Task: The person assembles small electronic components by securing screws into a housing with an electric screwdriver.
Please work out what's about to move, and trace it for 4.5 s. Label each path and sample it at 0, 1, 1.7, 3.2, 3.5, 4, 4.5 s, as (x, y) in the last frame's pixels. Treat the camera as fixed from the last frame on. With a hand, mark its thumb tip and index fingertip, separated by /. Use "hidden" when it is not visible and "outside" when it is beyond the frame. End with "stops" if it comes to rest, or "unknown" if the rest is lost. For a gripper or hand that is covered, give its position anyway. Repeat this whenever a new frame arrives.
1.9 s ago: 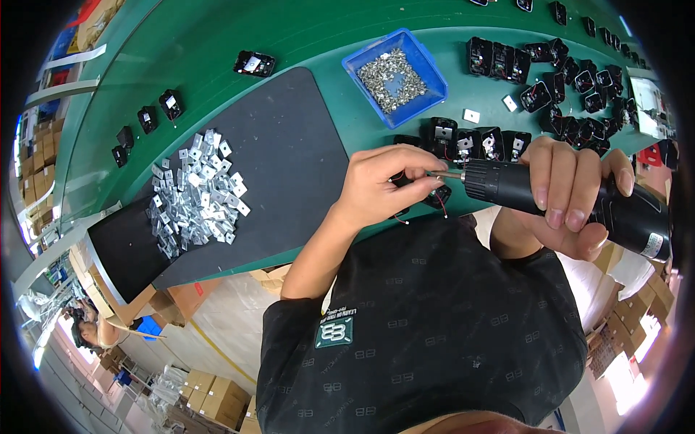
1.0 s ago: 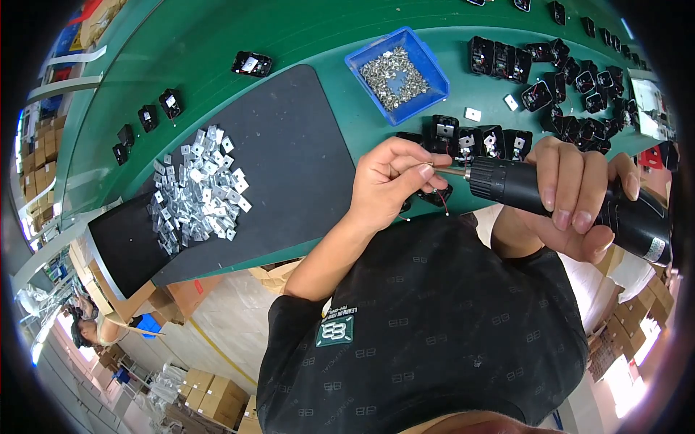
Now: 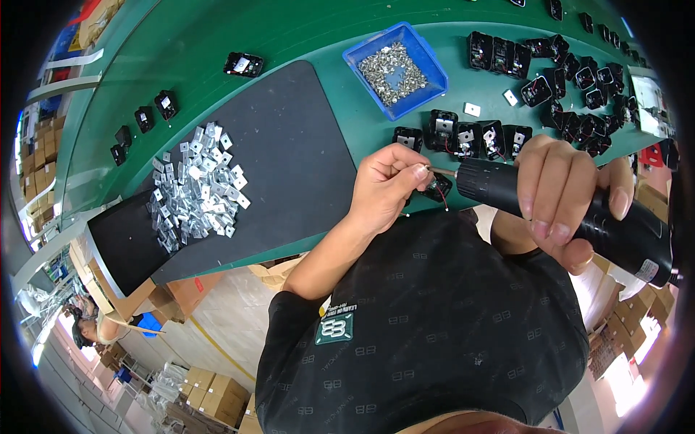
black electric screwdriver: (565, 208) (548, 198) (531, 205) (608, 208) (541, 154) (531, 148) (534, 155)
black housing with metal plate: hidden (392, 192) (402, 208) (319, 56) (293, 40) (271, 43) (271, 43)
small silver screw: (427, 167) (414, 183) hidden hidden hidden hidden hidden
left hand: (418, 170)/(421, 167) (395, 217)/(382, 168) (418, 225)/(396, 168) (336, 76)/(303, 39) (304, 55)/(275, 26) (393, 92)/(389, 77) (386, 92)/(385, 87)
right hand: (579, 272)/(625, 207) (549, 251)/(588, 184) (499, 244)/(534, 180) (592, 292)/(662, 192) (498, 169)/(535, 93) (514, 192)/(503, 95) (474, 179)/(487, 128)

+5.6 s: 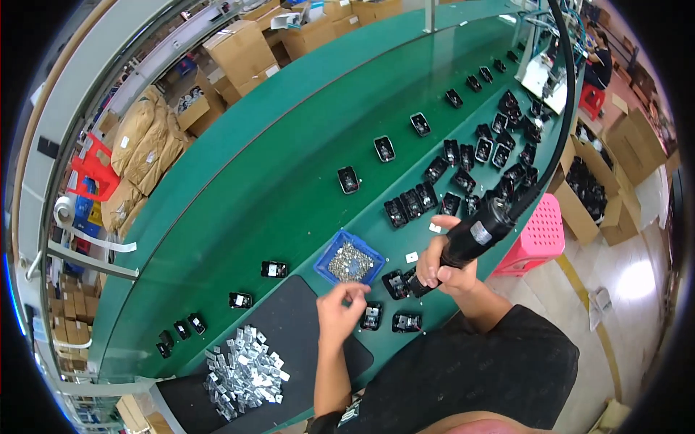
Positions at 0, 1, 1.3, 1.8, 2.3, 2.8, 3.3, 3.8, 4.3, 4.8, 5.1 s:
black electric screwdriver: (465, 243) (438, 296) (444, 301) (438, 297) (435, 305) (438, 292) (436, 291) (437, 291) (433, 296) stops
black housing with metal plate: (371, 316) (371, 316) (371, 316) (371, 316) (371, 316) (371, 316) (378, 319) (377, 323) (389, 332) (395, 329) (396, 329)
small silver screw: hidden (394, 322) (399, 327) (396, 326) (398, 329) (376, 328) (376, 330) (376, 330) (370, 332) stops
left hand: (359, 291)/(361, 287) (393, 326)/(388, 312) (399, 334)/(394, 324) (395, 330)/(393, 321) (397, 332)/(396, 322) (366, 346)/(365, 317) (378, 338)/(367, 305) (381, 337)/(365, 305) (401, 350)/(370, 310) (407, 347)/(382, 309) (408, 347)/(382, 309)
right hand: (439, 276)/(432, 212) (467, 315)/(449, 244) (468, 317)/(454, 240) (464, 316)/(442, 234) (457, 332)/(440, 272) (460, 317)/(432, 248) (446, 315)/(422, 255) (445, 317)/(420, 254) (451, 319)/(427, 244) (445, 314)/(429, 251) (446, 316)/(430, 251)

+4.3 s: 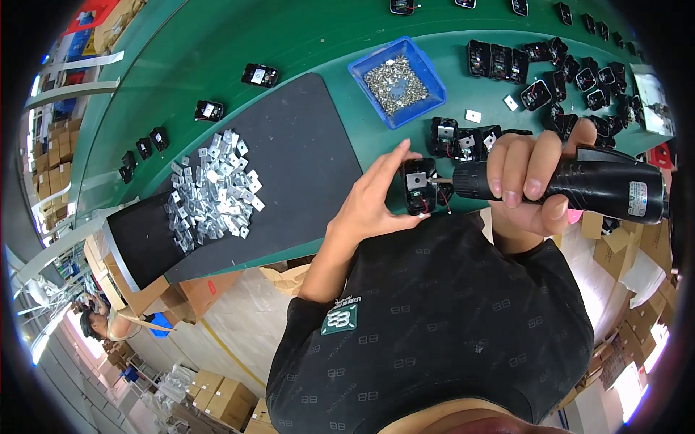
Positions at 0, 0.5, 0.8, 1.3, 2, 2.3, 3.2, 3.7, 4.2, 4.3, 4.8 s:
black electric screwdriver: (559, 183) (559, 184) (558, 185) (564, 191) (605, 253) (618, 192) (559, 155) (548, 155) (569, 161) (568, 162) (583, 184)
black housing with metal plate: (419, 186) (433, 184) (434, 185) (440, 185) (436, 160) (334, 28) (301, 39) stops
small silver screw: hidden hidden hidden hidden hidden hidden hidden hidden (419, 134) (417, 145) (395, 94)
left hand: (421, 215)/(411, 145) (433, 215)/(430, 151) (434, 216)/(431, 150) (440, 218)/(440, 149) (422, 190)/(429, 137) (328, 62)/(299, 26) (385, 99)/(378, 86) (396, 94)/(388, 92) (410, 140)/(412, 127) (412, 148)/(414, 135) (393, 102)/(389, 86)
right hand: (565, 233)/(586, 111) (561, 220)/(582, 121) (561, 224)/(584, 123) (553, 226)/(576, 186) unknown

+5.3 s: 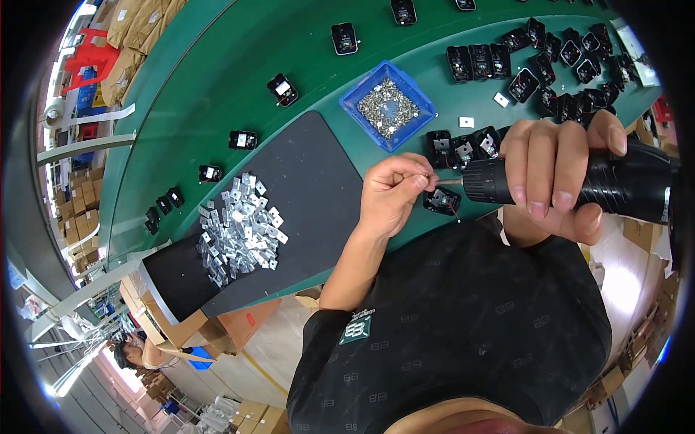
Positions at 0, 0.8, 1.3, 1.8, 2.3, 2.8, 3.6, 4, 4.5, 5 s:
black electric screwdriver: (570, 182) (558, 175) (553, 164) (548, 162) (536, 175) (538, 177) (539, 193) (606, 200) (608, 196) (604, 171)
black housing with metal plate: (441, 201) (441, 201) (441, 201) (438, 201) (431, 191) (433, 193) (437, 196) (353, 136) (276, 75) (277, 75)
left hand: (418, 183)/(418, 175) (417, 180)/(423, 173) (417, 196)/(426, 167) (428, 218)/(432, 182) (434, 202)/(425, 168) unknown
right hand: (588, 242)/(618, 145) (577, 228)/(602, 129) (562, 212)/(577, 115) (552, 208)/(556, 113) (520, 213)/(527, 121) (524, 215)/(533, 129) (492, 227)/(522, 172) (629, 263)/(666, 205) (595, 223)/(622, 147) (591, 202)/(615, 122)

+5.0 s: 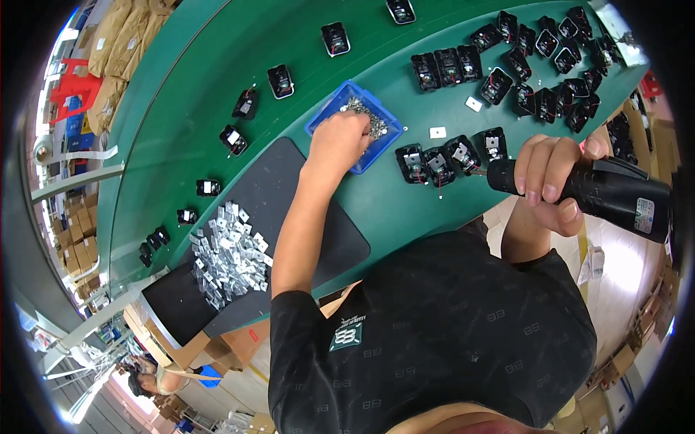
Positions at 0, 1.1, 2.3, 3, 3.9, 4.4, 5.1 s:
black electric screwdriver: (581, 190) (524, 183) (539, 180) (508, 166) (500, 177) (597, 185) (559, 148)
black housing with metal plate: (412, 163) (412, 163) (413, 165) (414, 195) (410, 200) (281, 111) (264, 66)
black plastic housing: (280, 81) (280, 81) (280, 81) (280, 81) (280, 81) (280, 81) (251, 99)
left hand: (368, 139)/(361, 133) (410, 188)/(422, 181) (415, 188)/(407, 141) (424, 214)/(406, 154) (424, 219)/(404, 154) (305, 126)/(264, 94) (271, 100)/(244, 80)
right hand: (566, 223)/(596, 134) (556, 231)/(580, 113) (543, 221)/(559, 114) (488, 186)/(493, 96) (456, 206)/(477, 152) (608, 234)/(647, 147) (541, 172)/(541, 98)

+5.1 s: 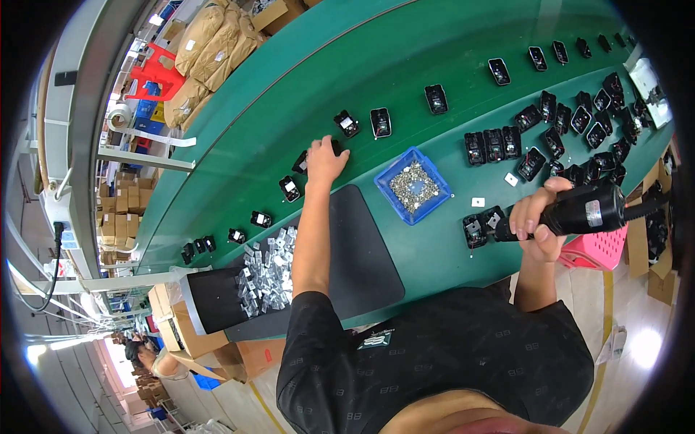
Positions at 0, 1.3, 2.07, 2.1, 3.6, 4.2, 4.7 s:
black electric screwdriver: (559, 215) (623, 149) (618, 163) (618, 162) (541, 208) (555, 212) (574, 171)
black plastic housing: (332, 149) (401, 105) (506, 121) (506, 121) hidden hidden hidden
black plastic housing: (380, 123) (380, 123) (380, 123) (380, 123) (486, 88) hidden hidden
left hand: (346, 152)/(327, 130) (394, 108)/(386, 98) (511, 131)/(507, 107) (509, 128)/(505, 102) (503, 85)/(499, 73) (541, 98)/(533, 75) (413, 198)/(406, 189)
right hand: (542, 234)/(550, 175) (604, 176)/(592, 122) (600, 186)/(590, 134) (600, 187)/(590, 135) (532, 246)/(528, 213) (537, 251)/(536, 216) (552, 197)/(541, 147)

